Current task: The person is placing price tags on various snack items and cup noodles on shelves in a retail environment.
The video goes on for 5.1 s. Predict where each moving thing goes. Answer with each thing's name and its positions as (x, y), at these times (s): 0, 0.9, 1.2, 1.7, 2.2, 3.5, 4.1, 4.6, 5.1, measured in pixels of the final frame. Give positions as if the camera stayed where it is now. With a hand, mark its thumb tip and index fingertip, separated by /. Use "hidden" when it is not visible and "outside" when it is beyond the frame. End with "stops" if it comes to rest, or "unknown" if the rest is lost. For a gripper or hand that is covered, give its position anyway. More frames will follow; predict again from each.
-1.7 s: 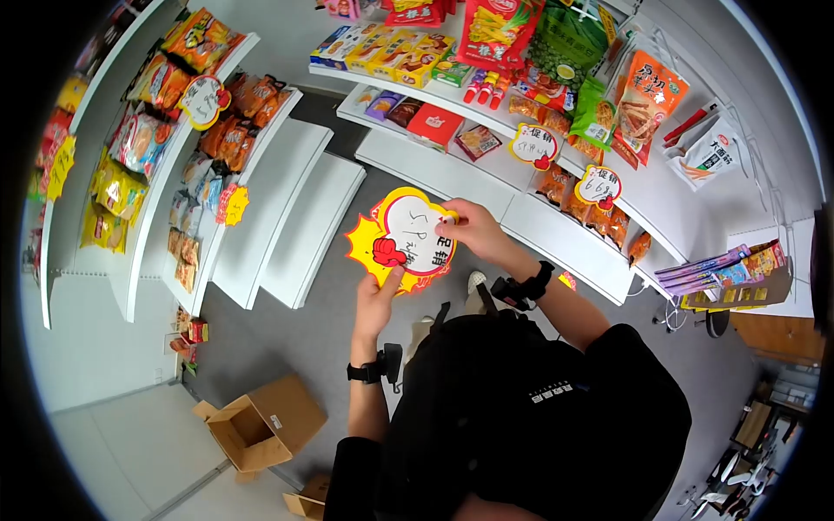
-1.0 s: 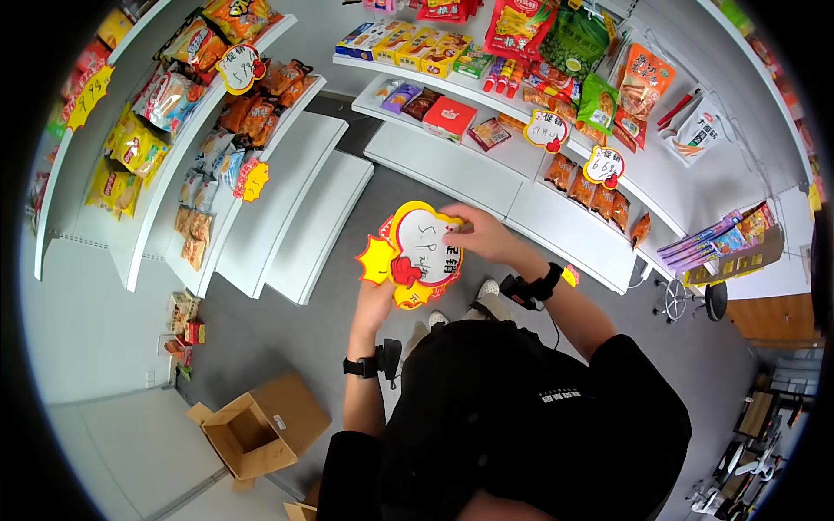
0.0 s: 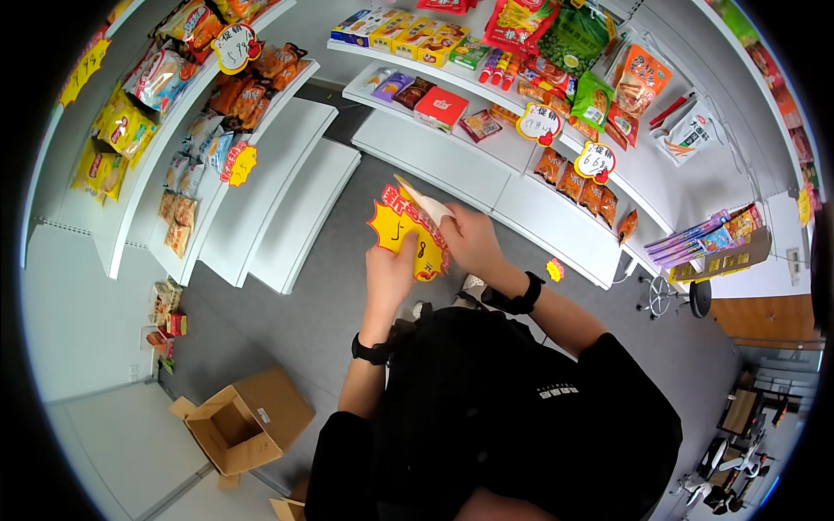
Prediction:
white round promo price tag (5.9): (427, 207) (453, 217) (461, 219) (468, 225) (474, 241) (520, 216) (489, 235) (478, 245) (467, 235)
yellow starburst price tag (5.98): (408, 236) (420, 251) (421, 257) (423, 270) (425, 288) (343, 312) (418, 269) (417, 272) (411, 263)
left hand: (411, 236)/(412, 235) (419, 251)/(419, 247) (416, 258)/(419, 255) (416, 271)/(418, 269) (419, 289)/(422, 283) (335, 311)/(334, 296) (395, 271)/(415, 245) (404, 278)/(414, 259) (399, 265)/(406, 247)
right hand: (446, 218)/(439, 210) (470, 208)/(463, 214) (482, 207)/(473, 214) (491, 213)/(481, 218) (496, 228)/(492, 235) (542, 208)/(533, 208) (503, 261)/(492, 250) (496, 274)/(480, 251) (477, 248)/(468, 236)

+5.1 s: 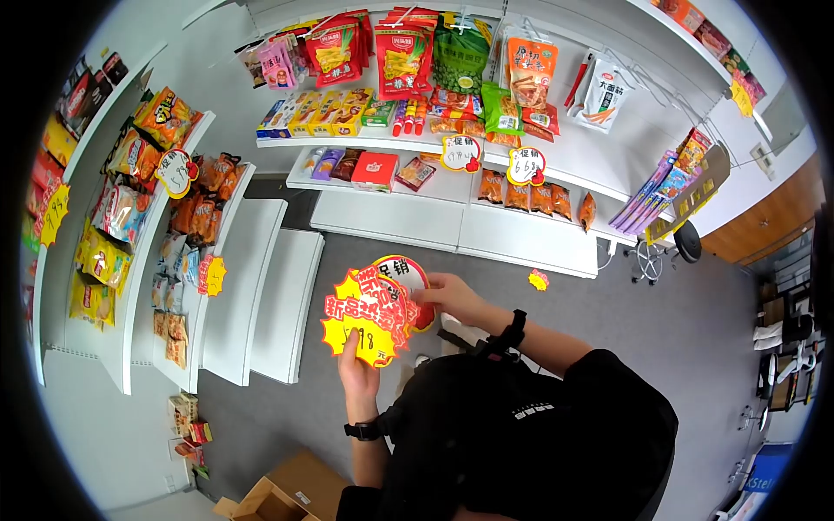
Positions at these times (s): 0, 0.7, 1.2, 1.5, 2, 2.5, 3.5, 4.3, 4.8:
white round promo price tag (5.9): (403, 288) (392, 170) (404, 142) stops
yellow starburst price tag (5.98): (362, 327) (308, 258) (297, 230) (293, 219) (258, 264) (255, 272) (371, 303) (411, 342) (412, 305)
yellow starburst price tag (29.98): hidden hidden hidden hidden hidden hidden hidden (387, 322) (341, 330)
white round promo price tag (13.5): (384, 300) hidden hidden hidden hidden hidden hidden (398, 355) (362, 346)
yellow starburst price tag (2.99): hidden hidden hidden hidden hidden (254, 238) (359, 262) hidden hidden
left hand: (351, 332)/(355, 315) (298, 253)/(302, 248) (287, 220)/(290, 219) (283, 209)/(286, 207) (244, 258)/(243, 255) (245, 272)/(247, 266) (301, 302)/(351, 294) (375, 333)/(379, 337) (337, 339)/(340, 334)
right hand: (415, 296)/(406, 288) (399, 172)/(400, 168) (411, 144)/(418, 145) (409, 145)/(423, 153) (410, 161)/(431, 174) (280, 224)/(281, 229) (386, 284)/(380, 272) (425, 335)/(421, 336) (429, 300)/(425, 290)

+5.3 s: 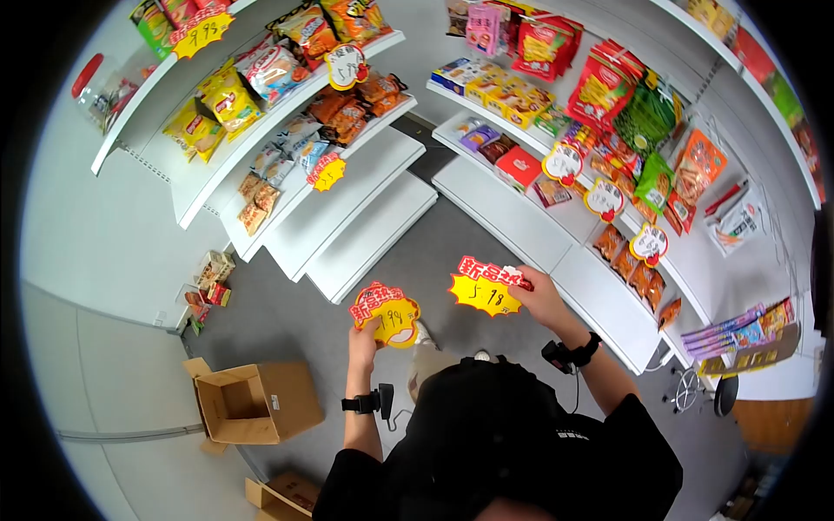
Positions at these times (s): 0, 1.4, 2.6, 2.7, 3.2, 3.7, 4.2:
yellow starburst price tag (5.98): (489, 287) (215, 184) stops
yellow starburst price tag (29.98): (384, 311) (268, 329) (243, 283) (251, 279) (309, 262) (426, 306) (452, 351)
white round promo price tag (13.5): (396, 327) (280, 330) (258, 289) (266, 286) (322, 277) (424, 289) (443, 324)
yellow starburst price tag (2.99): hidden hidden hidden hidden hidden (420, 256) (454, 296)
left hand: (377, 319)/(380, 314) (264, 337)/(266, 333) (232, 302)/(244, 292) (232, 298)/(250, 285) (281, 275)/(303, 268) (380, 304)/(411, 293) (435, 344)/(440, 337)
right hand: (511, 288)/(508, 280) (217, 169)/(217, 163) (250, 257)/(246, 250) (262, 260)/(255, 250) (321, 257)/(312, 227) (453, 288)/(460, 278) (488, 334)/(482, 332)

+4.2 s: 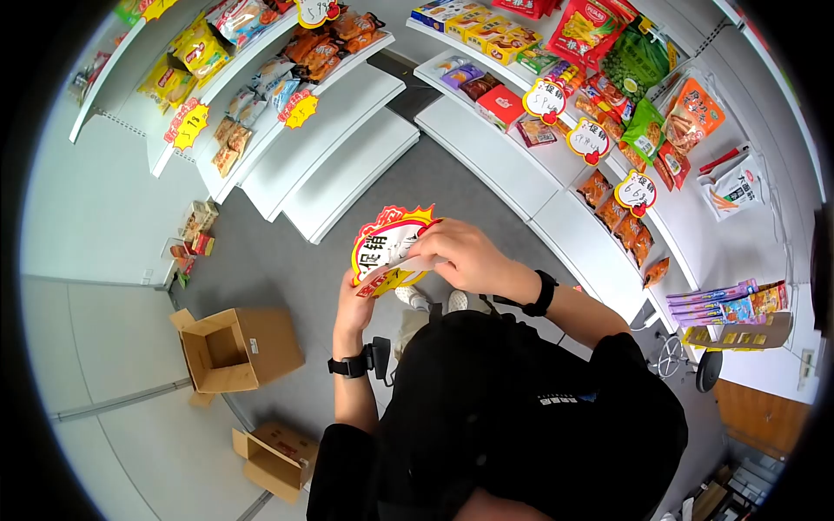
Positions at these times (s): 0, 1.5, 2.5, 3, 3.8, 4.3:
yellow starburst price tag (29.98): (395, 275) (310, 200) (265, 120) (202, 18) outside outside
white round promo price tag (13.5): (390, 247) (314, 172) (265, 183) (258, 200) (239, 208) (264, 178)
yellow starburst price tag (2.99): (401, 218) (302, 144) hidden hidden hidden hidden
left hand: (380, 268)/(386, 262) (300, 185)/(306, 184) (256, 193)/(257, 190) (250, 210)/(253, 209) (231, 218)/(234, 215) (256, 187)/(257, 186)
right hand: (433, 257)/(423, 253) (346, 198)/(336, 202) (302, 114)/(290, 111) (219, 5)/(218, 1) outside outside

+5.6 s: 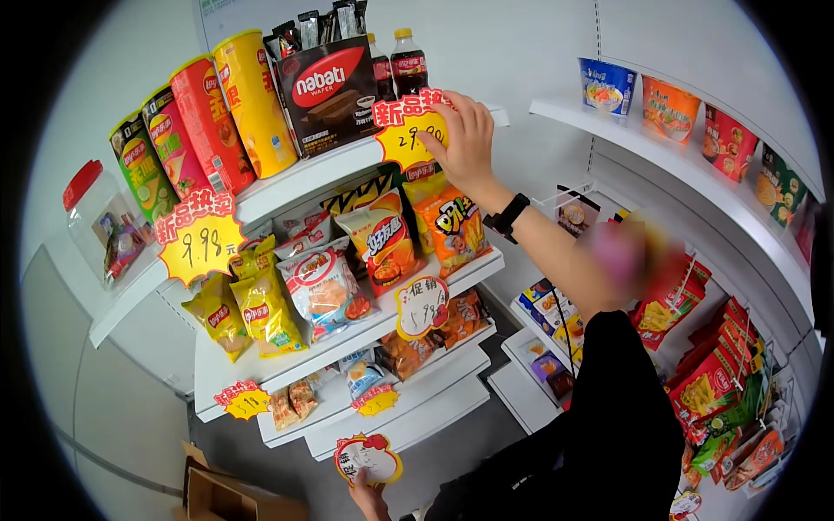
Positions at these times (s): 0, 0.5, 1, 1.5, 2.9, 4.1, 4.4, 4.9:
white round promo price tag (13.5): (367, 460) (367, 465) (362, 449) (367, 447) outside outside outside outside
yellow starburst price tag (2.99): hidden hidden hidden (349, 415) outside outside outside outside
left hand: (360, 470)/(357, 465) (359, 475)/(356, 469) (354, 461)/(351, 452) (353, 461)/(360, 454) outside outside outside outside
right hand: (421, 135)/(437, 107) (433, 133)/(459, 98) (427, 226)/(435, 197) (383, 439)/(379, 410) outside outside outside outside

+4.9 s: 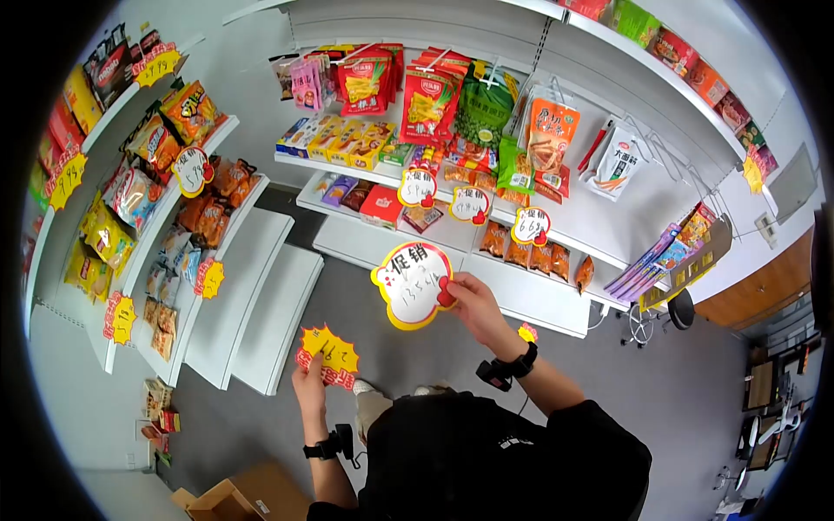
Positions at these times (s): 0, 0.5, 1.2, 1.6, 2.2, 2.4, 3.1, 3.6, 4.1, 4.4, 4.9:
white round promo price tag (13.5): (413, 284) (383, 229) outside stops
yellow starburst price tag (2.99): (327, 357) (316, 325) (249, 250) (264, 237) (265, 236) (265, 229) (294, 194) (308, 178) (361, 193) (422, 231) (482, 303)
left hand: (316, 354)/(322, 355) (303, 322)/(308, 321) (240, 247)/(245, 248) (255, 233)/(261, 234) (257, 230)/(263, 231) (255, 226)/(261, 226) (285, 186)/(293, 191) (287, 201)/(294, 200) (330, 197)/(337, 201) (387, 225)/(394, 227) (446, 285)/(456, 275)
right hand: (451, 284)/(445, 282) (407, 228)/(407, 221) outside outside outside outside (301, 189)/(302, 194) (321, 183)/(319, 181) (377, 206)/(379, 205) (440, 242)/(442, 237) (512, 344)/(502, 314)

